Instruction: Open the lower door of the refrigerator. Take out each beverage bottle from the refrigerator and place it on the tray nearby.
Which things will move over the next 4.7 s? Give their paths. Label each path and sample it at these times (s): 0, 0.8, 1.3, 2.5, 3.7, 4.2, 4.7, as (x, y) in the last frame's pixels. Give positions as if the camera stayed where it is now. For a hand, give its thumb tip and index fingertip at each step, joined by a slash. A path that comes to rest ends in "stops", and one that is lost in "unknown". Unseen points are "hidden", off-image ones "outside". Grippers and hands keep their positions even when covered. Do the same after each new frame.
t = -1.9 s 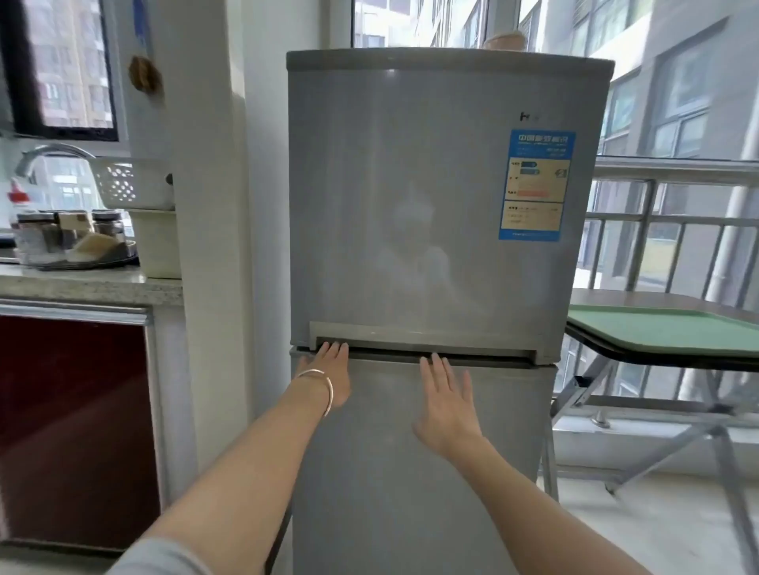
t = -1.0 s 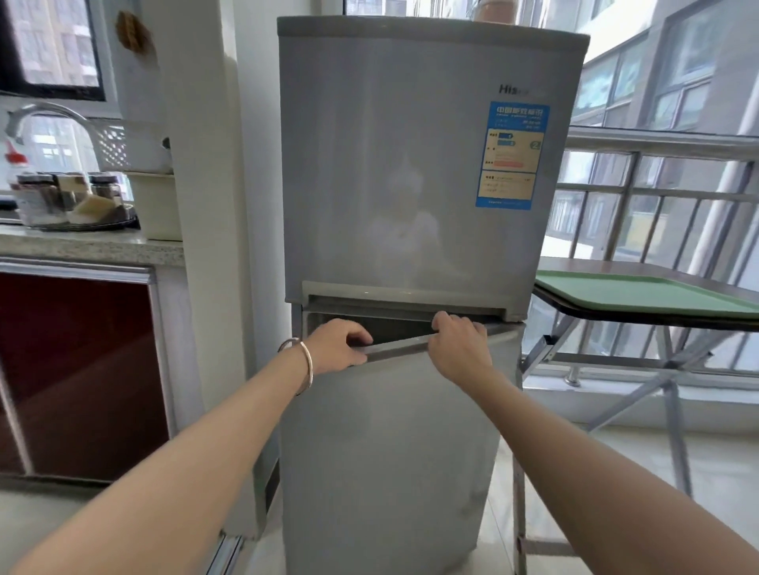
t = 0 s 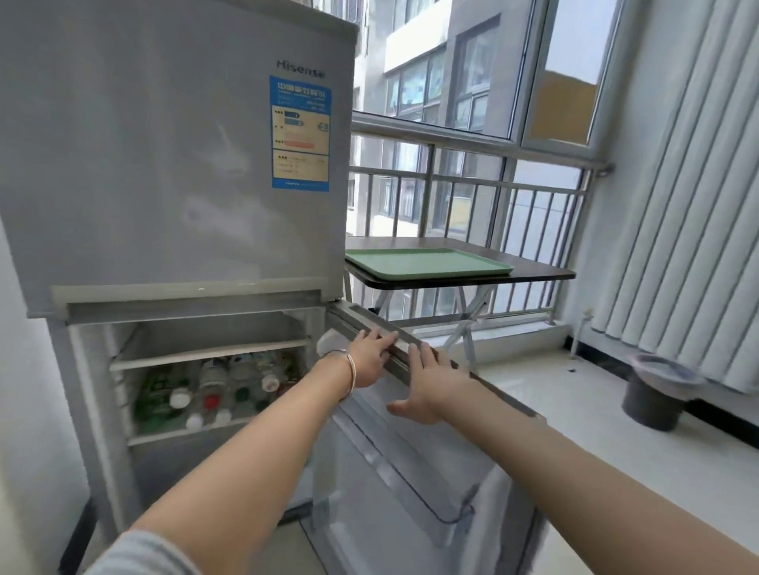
gray lower refrigerator door: (421, 462) (454, 462) (419, 401) stops
clear bottle with yellow label: (268, 372) (268, 372) (268, 372) (275, 364) (390, 202) (381, 210) (373, 216)
left hand: (384, 355)/(394, 330) (300, 341)/(300, 333) (225, 381)/(225, 389) (248, 389)/(253, 381) (379, 214)/(396, 192) unknown
right hand: (388, 403)/(413, 340) (349, 358)/(346, 350) (257, 396)/(265, 385) (267, 369)/(281, 357) (373, 239)/(396, 226) unknown

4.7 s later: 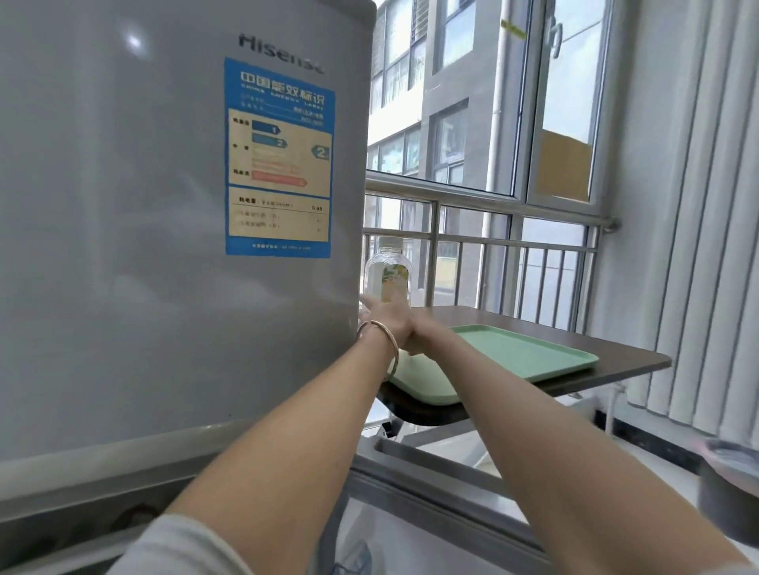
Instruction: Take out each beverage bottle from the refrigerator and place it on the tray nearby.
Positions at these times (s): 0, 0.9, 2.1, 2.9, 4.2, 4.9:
water bottle with green cap and green-white label: outside outside outside outside (429, 286) (428, 301)
left hand: (399, 285)/(363, 296) (257, 416)/(255, 444) outside (294, 534)/(259, 506) (432, 304)/(432, 326) (293, 456)/(297, 460)
right hand: (394, 316)/(384, 319) (270, 457)/(276, 455) outside (240, 444)/(247, 406) (428, 321)/(426, 325) (302, 430)/(298, 428)

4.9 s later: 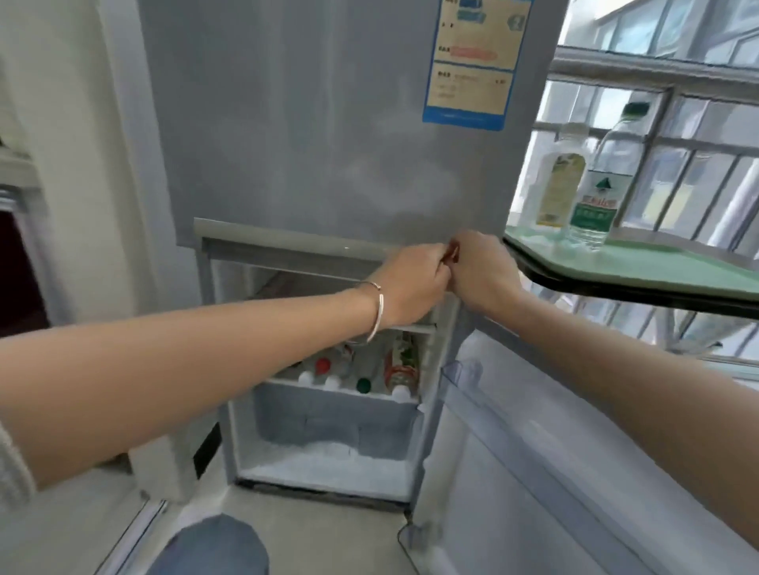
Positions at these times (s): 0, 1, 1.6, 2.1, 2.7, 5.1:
water bottle with red cap and red label: (330, 359) (328, 340) (330, 357) (395, 319) (716, 151) hidden
left hand: (442, 267)/(444, 277) (337, 364)/(323, 356) (319, 338)/(313, 348) (442, 229)/(409, 239) (706, 108)/(680, 122) unknown
right hand: (451, 262)/(448, 262) (337, 391)/(350, 366) (330, 392)/(347, 354) (396, 359)/(382, 323) (668, 184)/(686, 179) (323, 365)/(325, 362)

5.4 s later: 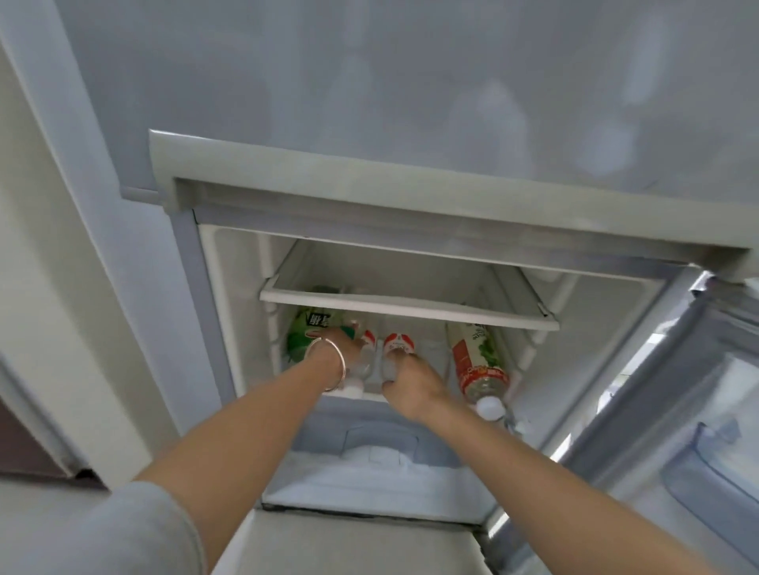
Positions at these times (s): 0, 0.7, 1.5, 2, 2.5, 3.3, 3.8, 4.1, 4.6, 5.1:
small pale bottle with white cap and green neck: (350, 333) (403, 376) hidden outside outside outside stops
left hand: (363, 344)/(348, 350) (415, 337)/(398, 332) unknown
right hand: (388, 383)/(386, 362) (414, 444)/(400, 351) outside outside outside outside (499, 394)/(496, 390) (459, 403)/(470, 383) (474, 416)/(496, 392) (505, 359)/(503, 335)

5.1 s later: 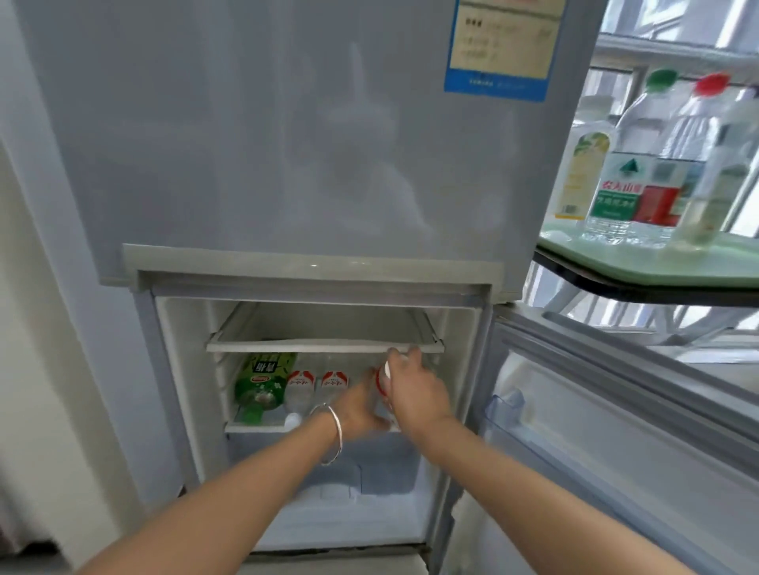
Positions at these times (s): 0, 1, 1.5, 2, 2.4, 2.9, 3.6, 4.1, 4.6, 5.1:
large green grape tea bottle with red-trimmed label: (389, 377) (693, 71) (604, 160) stops
unlabeled clear bottle with green cap: (365, 397) (365, 397) (365, 397) (365, 397) (365, 397) (365, 397) (364, 388) (383, 398) (600, 234) (750, 142)
left hand: (390, 427)/(386, 379) outside/(757, 3) (659, 114)/(619, 106) (656, 135)/(640, 137) (413, 310)/(406, 333) (348, 416)/(345, 431) (331, 434)/(321, 401) (388, 419)/(385, 401) (609, 242)/(597, 223) outside/(720, 134)
right hand: (394, 376)/(394, 359) (694, 166)/(677, 150) (590, 201)/(607, 192) (631, 164)/(623, 146) (413, 341)/(412, 351) (356, 425)/(363, 421) (372, 439)/(357, 407) (370, 349)/(360, 316) (700, 133)/(635, 147) (669, 208)/(725, 180)

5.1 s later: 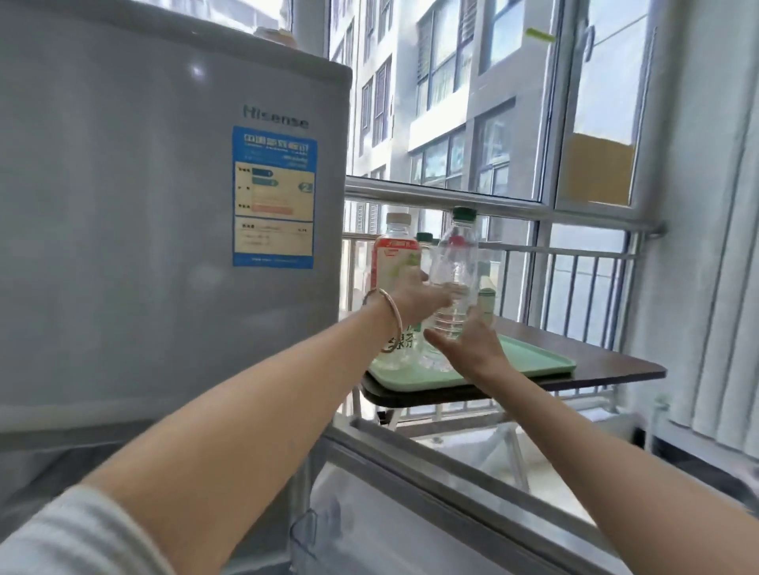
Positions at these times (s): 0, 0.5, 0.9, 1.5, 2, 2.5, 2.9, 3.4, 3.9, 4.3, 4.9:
unlabeled clear bottle with green cap: (451, 290) (434, 294) stops
clear water bottle with white cap and red-white label: (177, 541) (177, 541) (177, 541) (177, 541) (177, 541) (175, 536) (181, 518) (159, 557) (349, 350) (503, 279) (470, 290)
left hand: (457, 304)/(435, 285) (422, 330)/(433, 341) (386, 325)/(395, 330) (165, 505)/(170, 515) outside (189, 557)/(184, 574) (178, 504)/(163, 508) (233, 426)/(214, 429) (393, 228)/(365, 238) (495, 283)/(473, 284) (471, 327)/(470, 343)
right hand: (417, 333)/(457, 309) (418, 344)/(446, 323) (395, 319)/(391, 315) (183, 482)/(188, 475) (192, 570)/(192, 562) (215, 568)/(214, 561) (196, 569)/(204, 532) (155, 563)/(181, 539) (326, 420)/(350, 372) (475, 322)/(510, 303) (479, 324)/(479, 321)

